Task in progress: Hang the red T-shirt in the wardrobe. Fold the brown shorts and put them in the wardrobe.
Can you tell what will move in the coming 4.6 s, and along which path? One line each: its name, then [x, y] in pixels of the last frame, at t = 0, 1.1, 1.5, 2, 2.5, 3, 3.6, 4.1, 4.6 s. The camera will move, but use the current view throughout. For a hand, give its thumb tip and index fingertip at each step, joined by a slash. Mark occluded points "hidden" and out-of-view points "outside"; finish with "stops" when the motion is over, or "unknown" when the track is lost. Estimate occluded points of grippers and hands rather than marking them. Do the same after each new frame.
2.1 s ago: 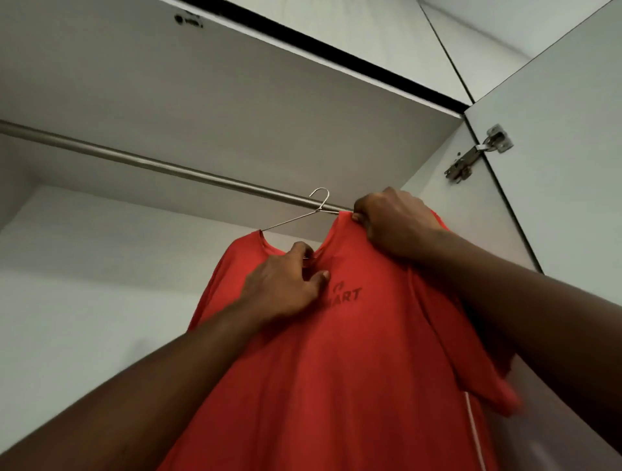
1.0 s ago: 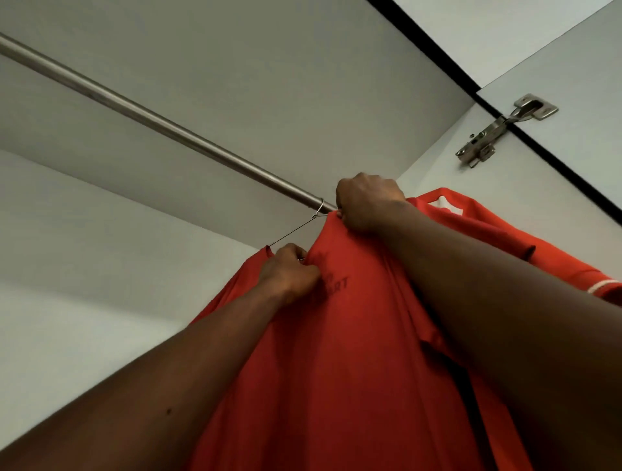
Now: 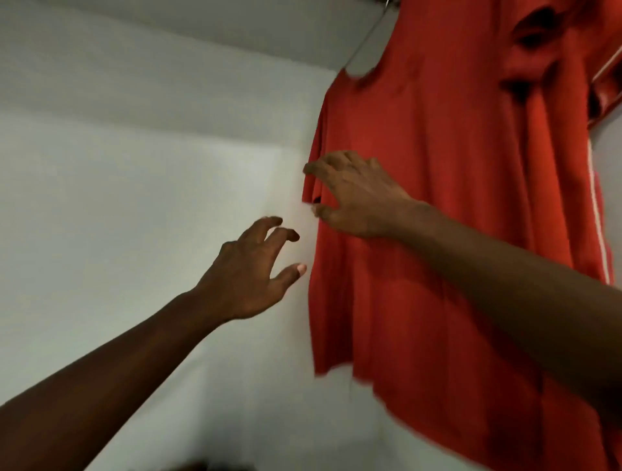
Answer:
brown patterned shorts: hidden outside outside outside [208, 418] [185, 383] outside outside outside
left hand: [305, 262]/[298, 234] outside outside outside outside [67, 381]/[42, 406] unknown

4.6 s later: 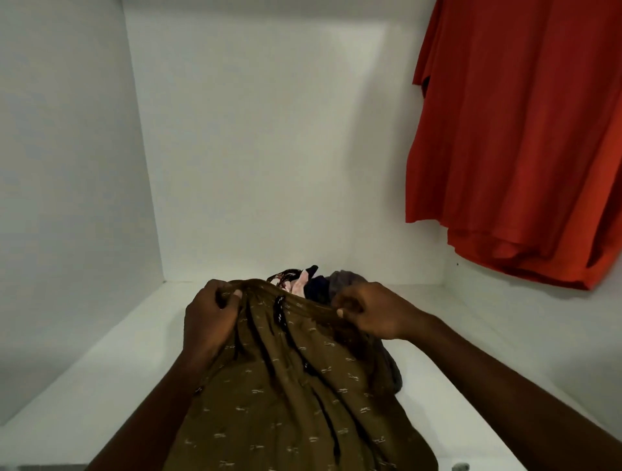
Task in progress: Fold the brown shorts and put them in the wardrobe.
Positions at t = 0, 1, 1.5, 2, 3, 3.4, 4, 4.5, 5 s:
brown patterned shorts: [296, 388] [289, 399] [291, 402] [298, 438] [288, 434] [280, 451] [224, 467] outside outside
left hand: [237, 292]/[233, 292] [213, 305]/[209, 297] [233, 311]/[225, 311] [295, 365]/[290, 359] [276, 304]/[273, 296] [253, 322]/[280, 314] [191, 327]/[191, 316] [192, 253]/[211, 242] [455, 378]/[425, 303]
right hand: [338, 313]/[335, 313] [331, 320]/[334, 306] [317, 299]/[318, 303] [303, 358]/[296, 351] [299, 364]/[293, 346] [316, 365]/[308, 345] [320, 322]/[313, 291] [456, 251]/[452, 155] [519, 269]/[510, 235]

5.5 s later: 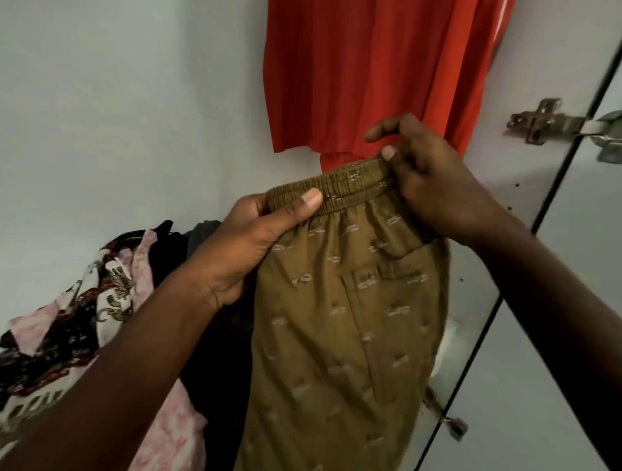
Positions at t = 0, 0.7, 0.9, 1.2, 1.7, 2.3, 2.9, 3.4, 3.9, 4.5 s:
brown patterned shorts: [345, 325] [304, 350] [288, 341] [293, 328] [300, 317] [297, 297] [298, 284] [308, 285] [302, 275] [301, 281]
left hand: [316, 204]/[324, 212] [261, 264]/[252, 257] [248, 261]/[234, 253] [249, 249]/[231, 240] [248, 260]/[227, 245] [251, 257]/[223, 255] [242, 252]/[223, 246] [287, 239]/[284, 237] [348, 340]/[365, 311] [343, 339]/[349, 333]
right hand: [382, 152]/[364, 143] [293, 241]/[292, 237] [276, 236]/[280, 238] [277, 224]/[285, 227] [291, 300]/[308, 282] [243, 354]/[264, 323] [289, 297]/[294, 289] [337, 299]/[342, 297] [376, 300]/[389, 334] [330, 375]/[360, 371]

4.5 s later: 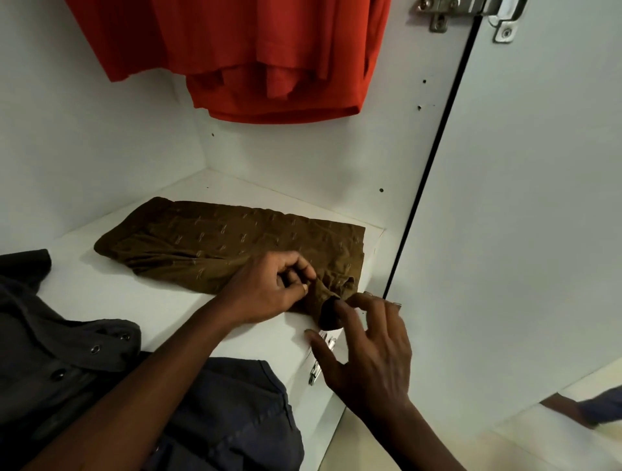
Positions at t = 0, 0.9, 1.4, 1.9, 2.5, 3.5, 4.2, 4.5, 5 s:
brown patterned shorts: [238, 248] [239, 248] [232, 246] [213, 240] [213, 241] [211, 246] [228, 234] [235, 239] [233, 242]
left hand: [309, 287]/[312, 278] [347, 316]/[328, 272] [344, 276]/[334, 281] [200, 246]/[203, 246] [225, 253]/[205, 246] [286, 220]/[279, 217] [309, 266]/[274, 256] [288, 301]/[277, 286] [243, 348]/[257, 310]
right hand: [317, 326]/[341, 307] [368, 284]/[371, 282] [341, 226]/[354, 217] [257, 221]/[252, 186] [290, 220]/[288, 220] [312, 229]/[293, 208] [304, 198]/[309, 204] stops

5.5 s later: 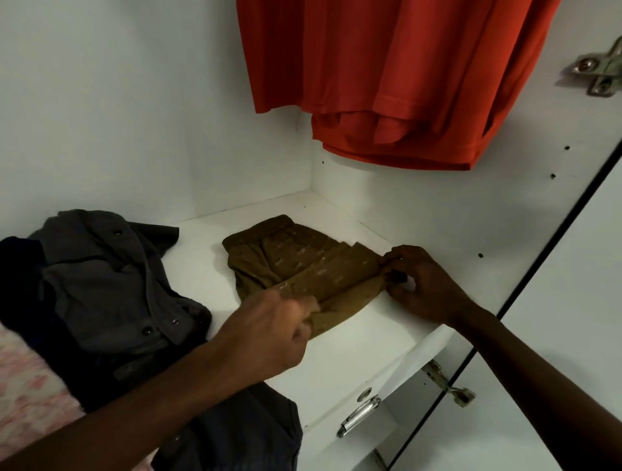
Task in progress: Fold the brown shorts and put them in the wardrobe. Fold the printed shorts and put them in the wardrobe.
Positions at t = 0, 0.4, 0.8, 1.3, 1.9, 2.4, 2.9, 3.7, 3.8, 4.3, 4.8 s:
brown patterned shorts: [303, 272] [290, 264] [275, 276] [268, 265] [309, 207] [308, 202] [312, 206] stops
pile of pink and dark clothes: [97, 350] [97, 350] [97, 350] [97, 350] [97, 350] [97, 350] [6, 390] outside [43, 381] [49, 371] [92, 406]
left hand: [295, 322]/[309, 320] [214, 239]/[232, 234] [252, 222]/[251, 200] [265, 279]/[257, 230] [258, 256]/[254, 239] [259, 252]/[252, 238] [155, 217]/[160, 205] outside outside outside unknown
right hand: [390, 284]/[383, 276] [326, 196]/[329, 196] [286, 243]/[280, 236] [282, 301]/[273, 261] [275, 226]/[306, 207] [269, 221]/[294, 201] [126, 278]/[131, 249] [112, 286]/[132, 263] [110, 285]/[132, 261] [97, 295]/[128, 268] outside

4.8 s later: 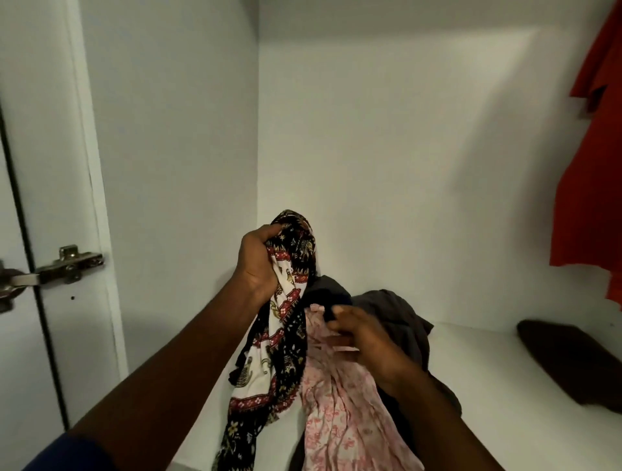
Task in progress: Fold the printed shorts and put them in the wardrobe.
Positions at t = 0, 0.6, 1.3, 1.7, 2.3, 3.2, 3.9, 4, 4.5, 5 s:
elephant-print shorts: [277, 325] [286, 347] [246, 424] outside outside outside outside outside outside outside
left hand: [280, 230]/[300, 228] [240, 304]/[271, 332] [309, 216]/[318, 153] [378, 298]/[395, 242] [405, 242]/[428, 252] outside/[444, 451] [432, 275]/[453, 283] [460, 276]/[469, 285] [417, 348]/[462, 349] [377, 447]/[380, 459]
right hand: [329, 313]/[323, 316] [301, 297]/[283, 264] [276, 334]/[274, 292] [474, 283]/[409, 282] outside [557, 241]/[508, 229] outside outside [608, 394]/[471, 393] [564, 362]/[530, 352]

